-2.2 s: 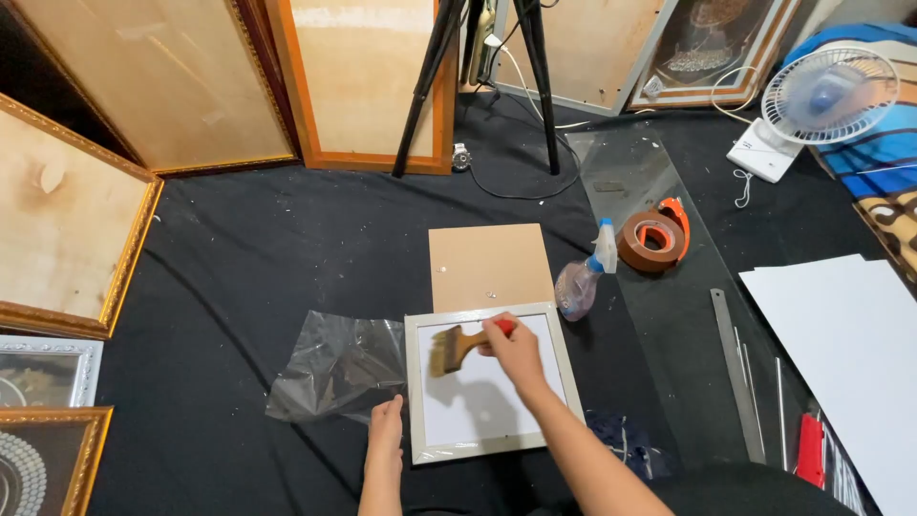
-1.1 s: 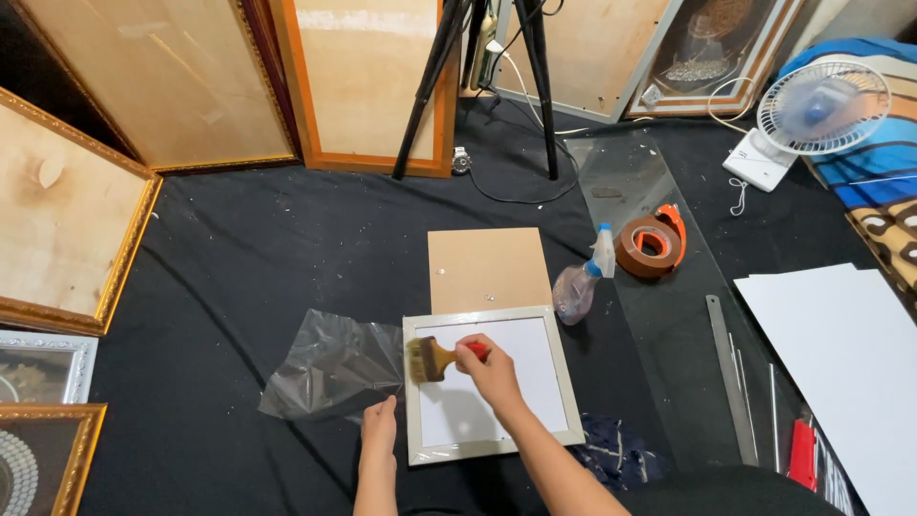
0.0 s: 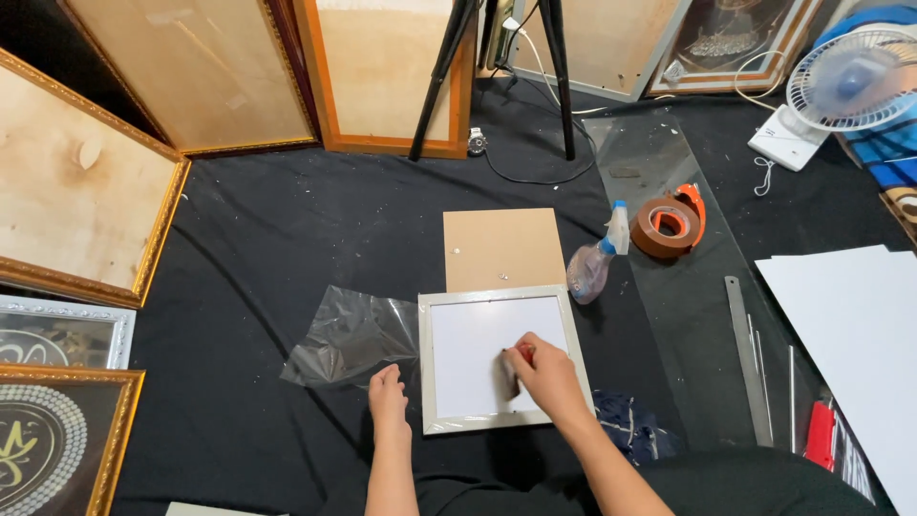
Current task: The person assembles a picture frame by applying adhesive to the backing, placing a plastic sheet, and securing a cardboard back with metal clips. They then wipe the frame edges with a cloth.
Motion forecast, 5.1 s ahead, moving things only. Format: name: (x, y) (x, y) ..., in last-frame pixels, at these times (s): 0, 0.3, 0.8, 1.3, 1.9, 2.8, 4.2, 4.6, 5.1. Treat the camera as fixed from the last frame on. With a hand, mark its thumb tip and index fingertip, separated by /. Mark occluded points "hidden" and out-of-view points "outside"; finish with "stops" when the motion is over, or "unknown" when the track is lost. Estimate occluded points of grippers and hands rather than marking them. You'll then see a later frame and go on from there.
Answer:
wooden paintbrush with red tip: (514, 368) (570, 356) (527, 321) (580, 298) (573, 329) (473, 380) (544, 298) (568, 319) (624, 335)
left hand: (392, 369)/(395, 366) (391, 369)/(396, 365) (390, 373)/(393, 369) (395, 365)/(399, 361) (397, 368)/(402, 364) (392, 375)/(395, 371) (397, 367)/(400, 366) (384, 374)/(383, 373) (383, 382)/(364, 396)
right hand: (511, 352)/(517, 364) (569, 350)/(573, 356) (540, 314)/(536, 318) (589, 289)/(590, 296) (569, 324)/(574, 335) (484, 373)/(482, 375) (552, 283)/(553, 291) (572, 306)/(571, 313) (618, 365)/(611, 353)

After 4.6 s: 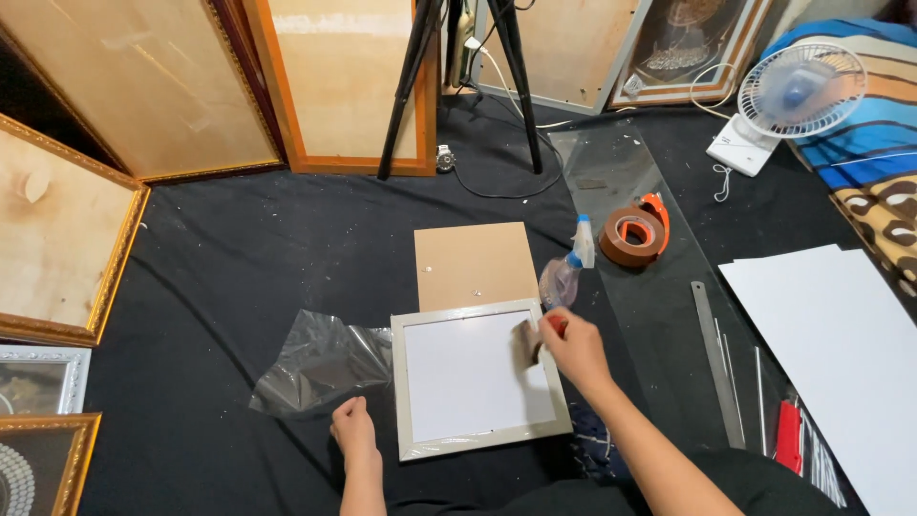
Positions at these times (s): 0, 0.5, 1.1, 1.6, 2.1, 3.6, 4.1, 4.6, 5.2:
wooden paintbrush with red tip: (536, 337) (592, 345) (592, 360) stops
clear plastic sheet: (324, 363) (324, 363) (343, 369) (457, 376) (463, 375) (462, 372) (470, 366) stops
left hand: (357, 400)/(356, 399) (356, 409)/(338, 424) (298, 386)/(308, 394) (492, 395)/(494, 394) (514, 429)/(525, 397) (537, 448)/(533, 405) (544, 451)/(533, 420) (535, 416)/(526, 378) (538, 443)/(554, 416)
right hand: (542, 322)/(541, 329) (593, 378)/(585, 366) (559, 390)/(561, 388) (530, 357)/(520, 375) (492, 390)/(504, 352) (514, 401)/(497, 414) (516, 357)/(517, 335) (537, 343)/(530, 324) (539, 346)/(529, 325)

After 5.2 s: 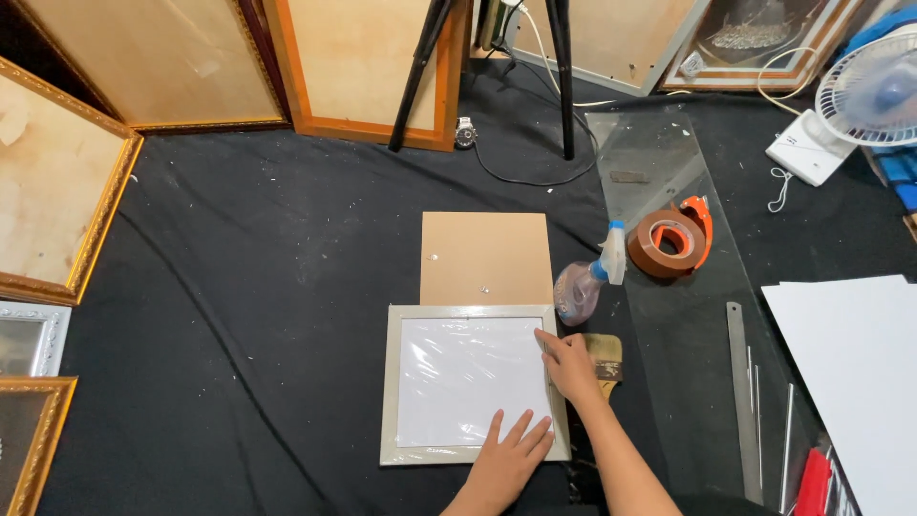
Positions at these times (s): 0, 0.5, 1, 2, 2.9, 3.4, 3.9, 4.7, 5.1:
clear plastic sheet: (470, 380) (458, 371) (457, 368) (450, 364) (447, 381) (461, 443) (461, 443) (492, 391) (504, 377)
brown backing board: (486, 258) (486, 258) (486, 258) (481, 258) (486, 272) (523, 305) (503, 328) (379, 387) (404, 379)
spray bottle with blue nozzle: (582, 288) (582, 288) (604, 275) (624, 267) stops
left hand: (533, 462)/(554, 436) (559, 468)/(543, 401) (560, 473)/(540, 402) (555, 471)/(541, 402) (558, 477)/(547, 402) (457, 426)/(454, 409) (410, 334)/(432, 335) (306, 397)/(311, 394) (335, 390)/(335, 391)
right hand: (546, 354)/(538, 330) (562, 329)/(554, 327) (578, 291)/(642, 258) (509, 281)/(552, 278) (549, 311)/(536, 309) (558, 360)/(554, 349) (566, 362)/(550, 353) (525, 402)/(518, 374) (524, 398)/(518, 375)

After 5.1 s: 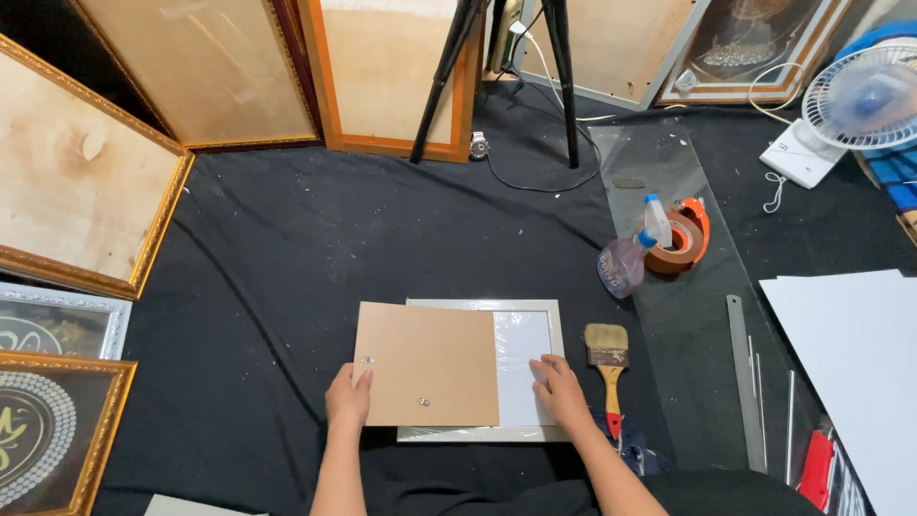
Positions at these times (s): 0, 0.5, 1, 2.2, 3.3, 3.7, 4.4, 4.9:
clear plastic sheet: (519, 358) (539, 334) hidden hidden hidden hidden hidden hidden
brown backing board: (427, 364) (464, 364) (484, 367) stops
left hand: (366, 372)/(365, 375) (406, 372)/(401, 379) (426, 374)/(422, 383) (424, 379)/(422, 362) (413, 363)/(416, 362) (411, 364)/(413, 362) (408, 364)/(416, 355) (418, 365)/(412, 348)
right hand: (537, 383)/(531, 362) (527, 381)/(532, 353) (538, 383)/(544, 353) (543, 381)/(547, 353) (429, 412)/(418, 394) (439, 402)/(419, 394) (456, 410)/(420, 399) (436, 391)/(417, 375)

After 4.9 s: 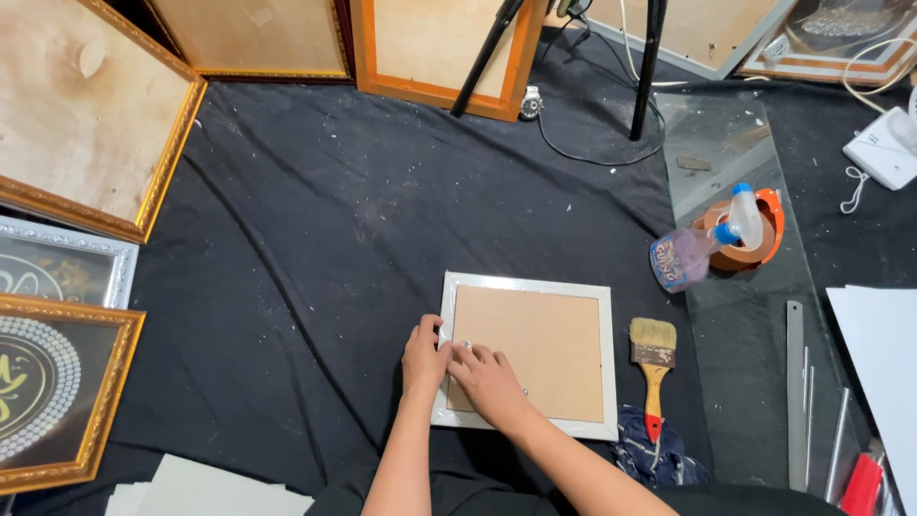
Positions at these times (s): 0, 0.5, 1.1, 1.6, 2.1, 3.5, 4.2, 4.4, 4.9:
clear plastic sheet: hidden hidden hidden hidden (477, 316) (507, 348) stops
brown backing board: (526, 353) (530, 349) (531, 348) (530, 349) (568, 332) (801, 330) (761, 328) (729, 348) (710, 386)
left hand: (446, 344)/(441, 325) (447, 333)/(444, 332) (454, 332)/(439, 336) (454, 332)/(439, 335) (482, 352)/(479, 337) (567, 365)/(559, 376) (559, 375)/(564, 346) (591, 407)/(586, 369) (561, 376)/(543, 353)
right hand: (466, 375)/(447, 357) (472, 372)/(457, 373) (484, 371)/(465, 376) (482, 372)/(462, 376) (489, 367)/(496, 357) (843, 329)/(842, 338) (808, 314)/(798, 323) (783, 315)/(770, 319) (784, 341)/(774, 348)

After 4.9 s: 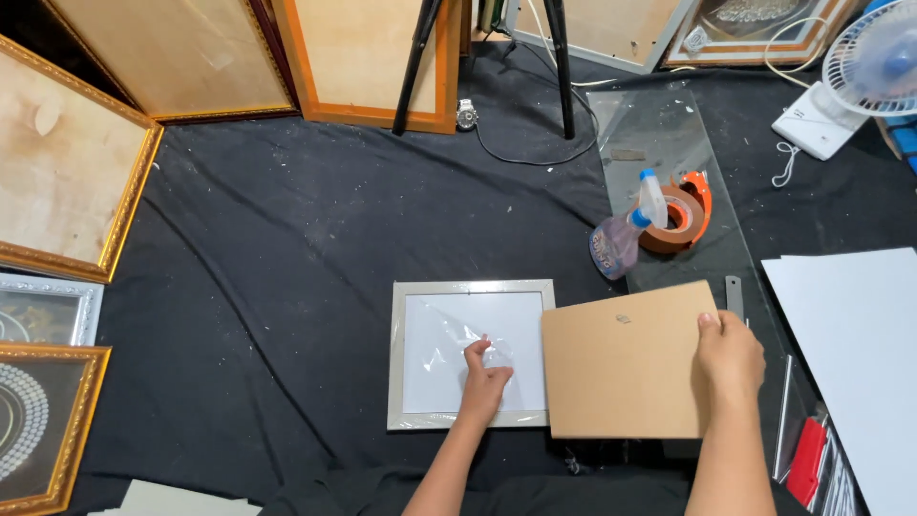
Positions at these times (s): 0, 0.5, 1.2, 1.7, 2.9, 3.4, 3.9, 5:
clear plastic sheet: (457, 353) (448, 349) (460, 354) (453, 348) (608, 351) (437, 351) (433, 358) (455, 350)
small picture frame with pale back: (474, 353) (474, 353) (470, 355) (467, 344) (567, 303) (455, 354) stops
brown backing board: (630, 364) (624, 383) stops
left hand: (507, 370)/(491, 349) (470, 347)/(469, 333) (402, 377)/(387, 377) (404, 361)/(389, 364) (421, 350)/(426, 337) (376, 358)/(380, 343) (374, 360)/(363, 338) (522, 426)/(513, 379)
right hand: (710, 315)/(706, 324) (549, 343)/(549, 341) (506, 369)/(537, 357) (494, 385)/(490, 345) (553, 389)/(551, 406) (449, 435)/(450, 374) (462, 386)/(465, 367) (502, 292)/(513, 290)

